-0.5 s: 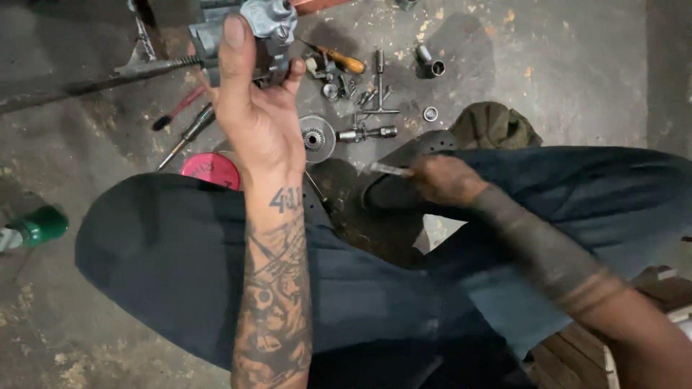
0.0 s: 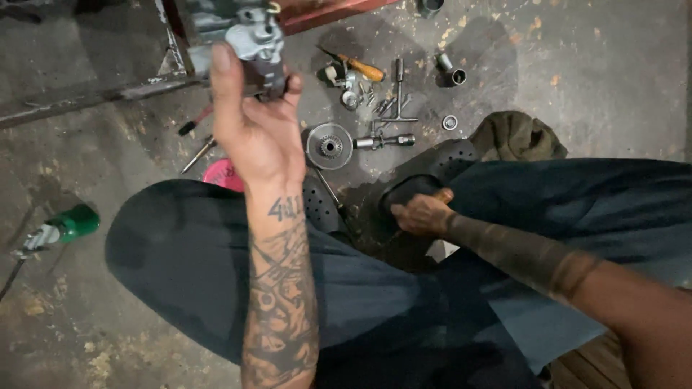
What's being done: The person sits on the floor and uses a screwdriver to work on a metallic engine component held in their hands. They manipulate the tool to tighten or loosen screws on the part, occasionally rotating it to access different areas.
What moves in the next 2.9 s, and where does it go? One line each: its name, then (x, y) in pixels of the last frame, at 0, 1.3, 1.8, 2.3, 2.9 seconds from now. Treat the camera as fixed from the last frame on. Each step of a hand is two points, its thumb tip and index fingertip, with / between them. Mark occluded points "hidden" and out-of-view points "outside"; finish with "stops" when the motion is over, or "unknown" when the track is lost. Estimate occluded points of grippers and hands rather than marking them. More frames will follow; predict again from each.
gray metal carburetor: (240, 41) (275, 53) (292, 59) (300, 64) (327, 86)
amber-handled flat screwdriver: (422, 213) (406, 215) (412, 206) (418, 189) (486, 195)
left hand: (227, 66)/(244, 23) (265, 64)/(266, 56) (291, 65)/(271, 50) (314, 103)/(279, 48) (346, 120)/(299, 70)
right hand: (412, 218)/(415, 218) (382, 211)/(379, 210) (380, 212)/(384, 219) (418, 190)/(422, 186) (475, 189)/(461, 174)

